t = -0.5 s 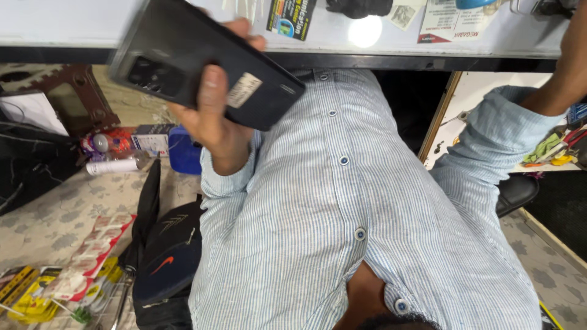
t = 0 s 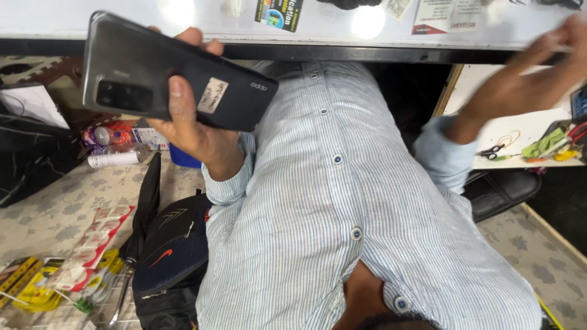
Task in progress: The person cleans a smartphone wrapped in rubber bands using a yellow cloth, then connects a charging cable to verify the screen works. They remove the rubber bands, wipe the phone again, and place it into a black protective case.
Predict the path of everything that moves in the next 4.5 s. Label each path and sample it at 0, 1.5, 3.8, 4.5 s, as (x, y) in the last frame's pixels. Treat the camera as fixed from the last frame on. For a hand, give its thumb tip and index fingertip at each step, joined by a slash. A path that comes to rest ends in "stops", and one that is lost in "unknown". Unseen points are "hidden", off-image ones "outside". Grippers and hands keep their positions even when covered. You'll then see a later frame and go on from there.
black Oppo smartphone: (179, 75) (173, 53) (240, 82) (257, 86)
black Super X plastic sheet: (353, 3) hidden hidden (413, 4)
left hand: (180, 77)/(148, 36) (171, 56)/(140, 6) (250, 73)/(261, 51) (270, 90)/(275, 51)

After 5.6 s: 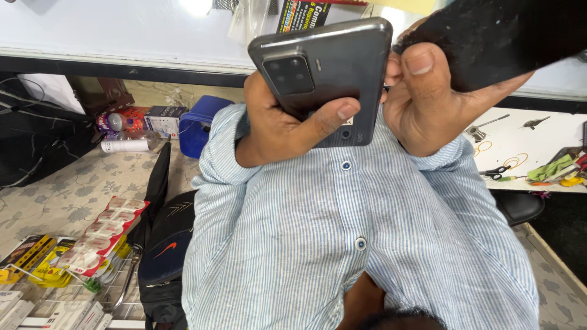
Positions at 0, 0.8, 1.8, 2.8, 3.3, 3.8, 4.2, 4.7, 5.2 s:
black Oppo smartphone: (330, 87) (326, 85) (346, 132) (278, 46) (263, 36) (310, 64) (376, 80) (388, 73) (378, 69)
black Super X plastic sheet: (500, 39) (507, 52) (508, 109) (496, 47) (463, 40) (480, 33) (522, 48) (575, 14) outside
left hand: (351, 112)/(346, 81) (353, 105)/(332, 63) (359, 123)/(342, 93) (251, 32)/(279, 21) (187, 44)/(236, 28) (245, 108)/(292, 48) (373, 115)/(380, 40) (392, 83)/(392, 26) (382, 68)/(383, 20)
right hand: (423, 54)/(527, 11) (398, 58)/(502, 37) (394, 83)/(410, 62) (423, 80)/(434, 60) (399, 72)/(408, 36) (417, 52)/(452, 17) (447, 43)/(509, 2) (460, 21)/outside (514, 24)/outside

